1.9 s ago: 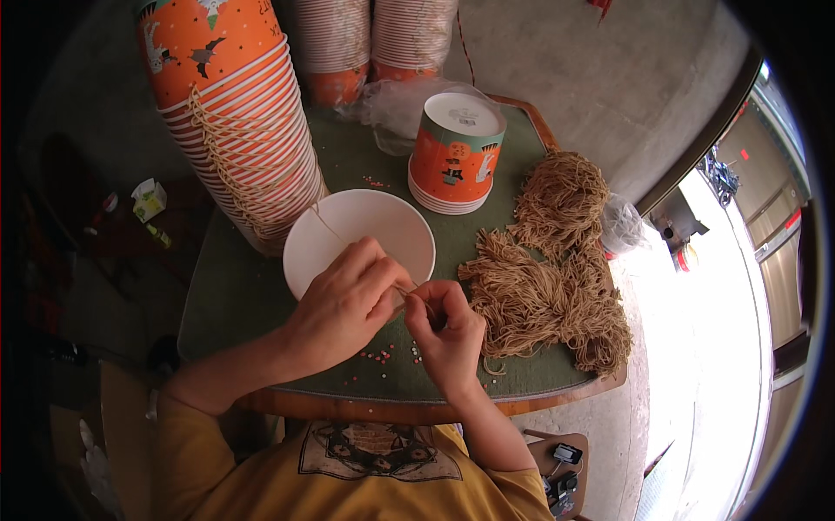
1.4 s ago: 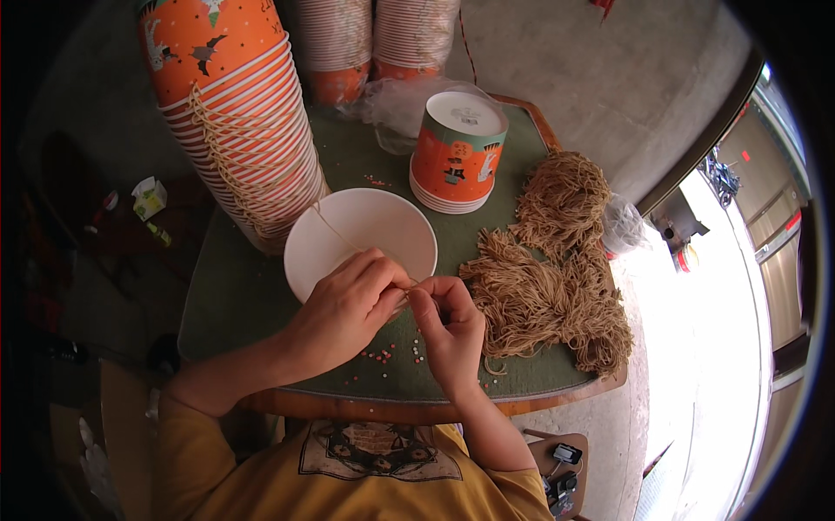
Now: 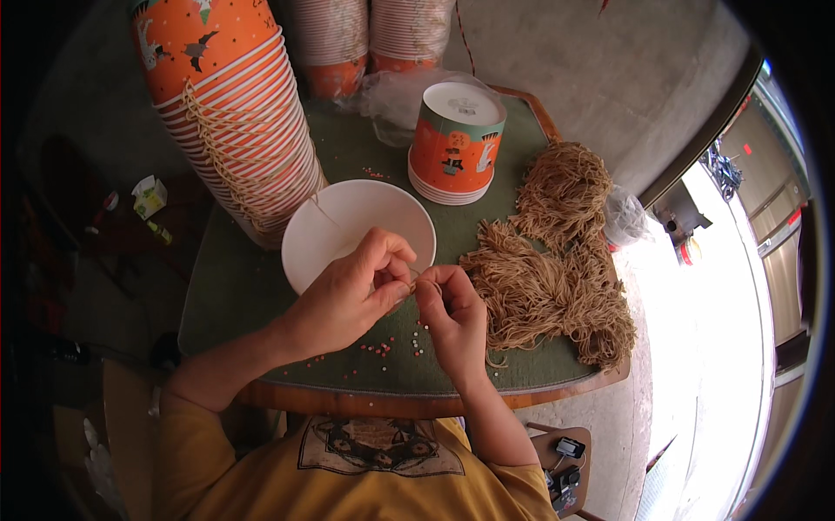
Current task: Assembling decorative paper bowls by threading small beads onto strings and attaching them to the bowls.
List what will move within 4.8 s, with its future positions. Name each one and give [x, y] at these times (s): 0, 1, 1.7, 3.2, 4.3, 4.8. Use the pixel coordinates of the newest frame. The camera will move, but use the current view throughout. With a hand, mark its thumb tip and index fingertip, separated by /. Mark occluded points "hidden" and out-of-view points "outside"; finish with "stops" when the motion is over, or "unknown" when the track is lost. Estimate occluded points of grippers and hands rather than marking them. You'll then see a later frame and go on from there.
tan twine string: [414, 281] [414, 289] [412, 286] [408, 295] [388, 290] [387, 287]
left hand: [406, 286]/[403, 257] [406, 290]/[404, 261] [402, 286]/[400, 263] [396, 289]/[398, 280] [368, 315]/[370, 313] [369, 313]/[379, 313]
right hand: [418, 286]/[422, 282] [415, 299]/[426, 293] [420, 299]/[424, 291] [409, 311]/[415, 308] [384, 338]/[389, 335] [380, 334]/[385, 332]

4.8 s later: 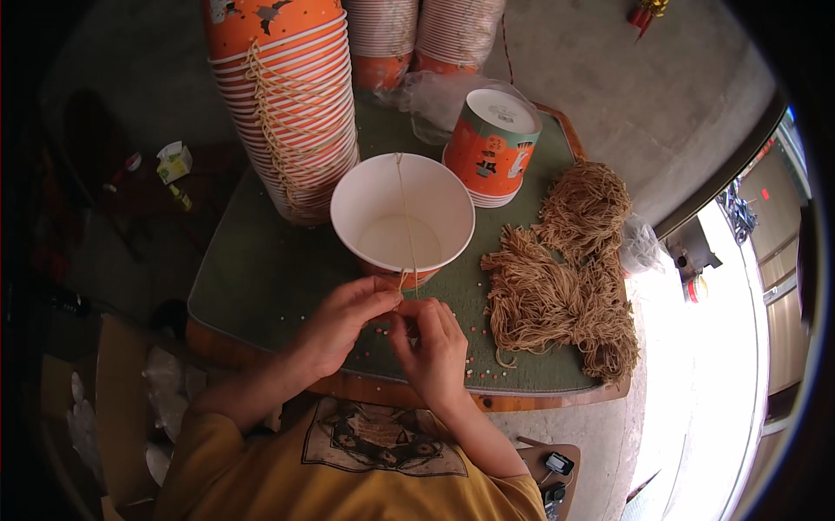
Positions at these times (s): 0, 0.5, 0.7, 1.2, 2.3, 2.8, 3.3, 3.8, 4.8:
orange printed paper bowl: [402, 218] [420, 212] [411, 213] [397, 223] outside outside outside outside outside
tan twine string: [410, 276] [416, 283] [413, 279] [496, 170] hidden [243, 39] stops
left hand: [394, 294]/[403, 296] [388, 265]/[397, 269] [384, 262]/[394, 269] [312, 252]/[294, 188] outside outside [263, 2]/outside [218, 29]/[219, 19] [385, 225]/[384, 190]
right hand: [400, 318]/[406, 315] [391, 331]/[397, 324] [388, 326]/[387, 316] [500, 188]/[491, 202] outside outside outside [328, 4]/outside [510, 146]/[515, 135]

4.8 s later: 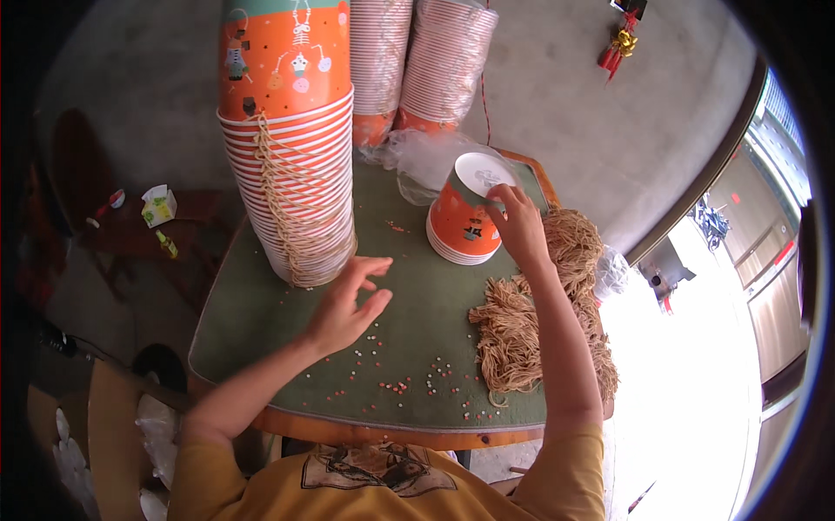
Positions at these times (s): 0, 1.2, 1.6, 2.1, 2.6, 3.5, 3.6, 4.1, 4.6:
orange printed paper bowl: [470, 206] [605, 204] [580, 242] [508, 256] [469, 279] [460, 298] [473, 319] [420, 291] [414, 291]
orange trick-or-treat paper bowl: hidden [476, 194] [496, 198] stops
short nested stack of orange paper bowls: [458, 258] [433, 176] [483, 156] [434, 144] [433, 191] [419, 198] stops
tan twine string: hidden hidden hidden hidden hidden hidden hidden [495, 377] [431, 381]
left hand: [383, 290]/[380, 257] [432, 172]/[432, 178] [464, 138]/[455, 145] [448, 168]/[442, 165] [415, 179]/[409, 173] [424, 359]/[431, 314] [428, 370]/[444, 346] [400, 354]/[426, 327] [411, 385]/[410, 383]
right hand: [490, 207]/[495, 197] [626, 254]/[626, 252] [604, 288]/[604, 287] [558, 304]/[551, 303] [535, 310]/[527, 317] [519, 349]/[515, 350] [521, 360]/[519, 356] [482, 378]/[483, 370] [456, 388]/[460, 379]

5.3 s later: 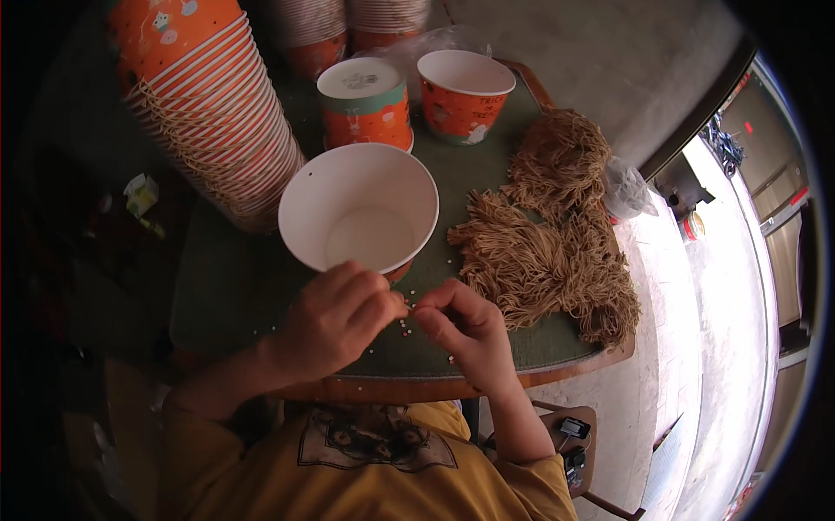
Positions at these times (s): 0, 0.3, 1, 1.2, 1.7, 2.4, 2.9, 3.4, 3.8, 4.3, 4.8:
orange printed paper bowl: [359, 212] [356, 209] [352, 215] [358, 218] [357, 216] [359, 216] [358, 215] [355, 215] [355, 214] [353, 217] [345, 223]
tan twine string: [410, 307] [426, 272] [407, 271] [400, 269] [415, 270] [408, 257] [410, 259] [403, 262] [407, 261] [400, 246] [396, 263]
left hand: [391, 310]/[386, 301] [394, 271]/[401, 245] [378, 282]/[402, 249] [388, 284]/[406, 255] [395, 256]/[393, 252] [396, 255]/[406, 235] [395, 271]/[405, 262] [401, 273]/[404, 265] [395, 273]/[394, 271] [393, 253]/[392, 243] [387, 263]/[389, 259]
right hand: [418, 315]/[420, 309] [432, 284]/[442, 287] [414, 281]/[425, 282] [414, 277]/[422, 281] [430, 271]/[437, 261] [420, 255]/[416, 260] [419, 256]/[417, 259] [415, 258]/[412, 261] [417, 256]/[414, 256] [410, 262]/[409, 266] [401, 269]/[400, 272]

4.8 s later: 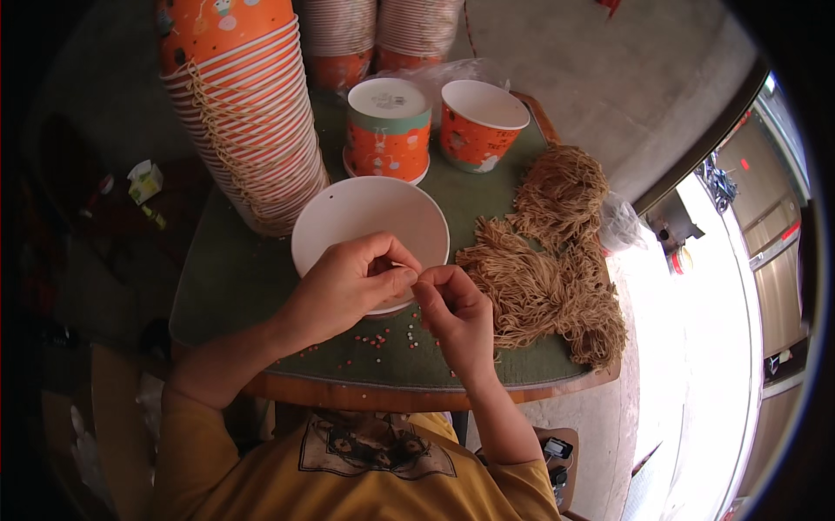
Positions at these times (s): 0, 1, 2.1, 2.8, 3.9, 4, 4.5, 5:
tan twine string: [416, 277] [424, 280] [446, 282] [435, 291] [435, 291] [431, 292] [433, 297] [425, 295]
left hand: [409, 277]/[410, 274] [434, 280]/[437, 283] [439, 285]/[436, 293] [429, 286]/[432, 285] [423, 291]/[441, 276] [418, 294]/[438, 279] [412, 294]/[426, 285] [401, 289]/[424, 277]
right hand: [420, 284]/[418, 287] [439, 284]/[433, 268] [438, 307]/[451, 298] [429, 311]/[433, 299] [433, 302]/[440, 299] [433, 304]/[439, 302] [430, 305]/[440, 302] [423, 306]/[438, 300]

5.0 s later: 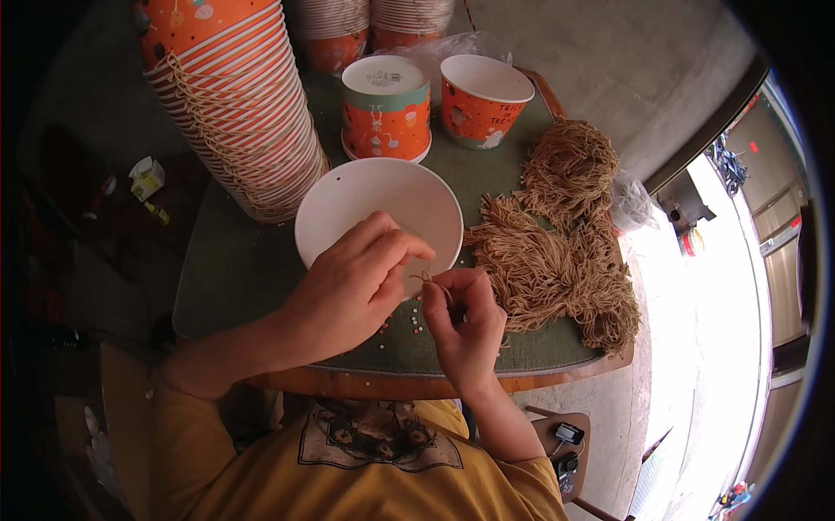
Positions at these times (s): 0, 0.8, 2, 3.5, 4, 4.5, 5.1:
left hand: [399, 272]/[424, 259] [410, 280]/[413, 272] [411, 283]/[408, 267] [422, 284]/[436, 232] [427, 286]/[451, 245] [416, 283]/[427, 271] [403, 282]/[419, 269]
right hand: [425, 290]/[440, 283] [418, 298]/[434, 292] [420, 294]/[435, 287] [439, 289]/[444, 279] [444, 286]/[448, 280] [443, 292]/[444, 291] [420, 305]/[418, 302]

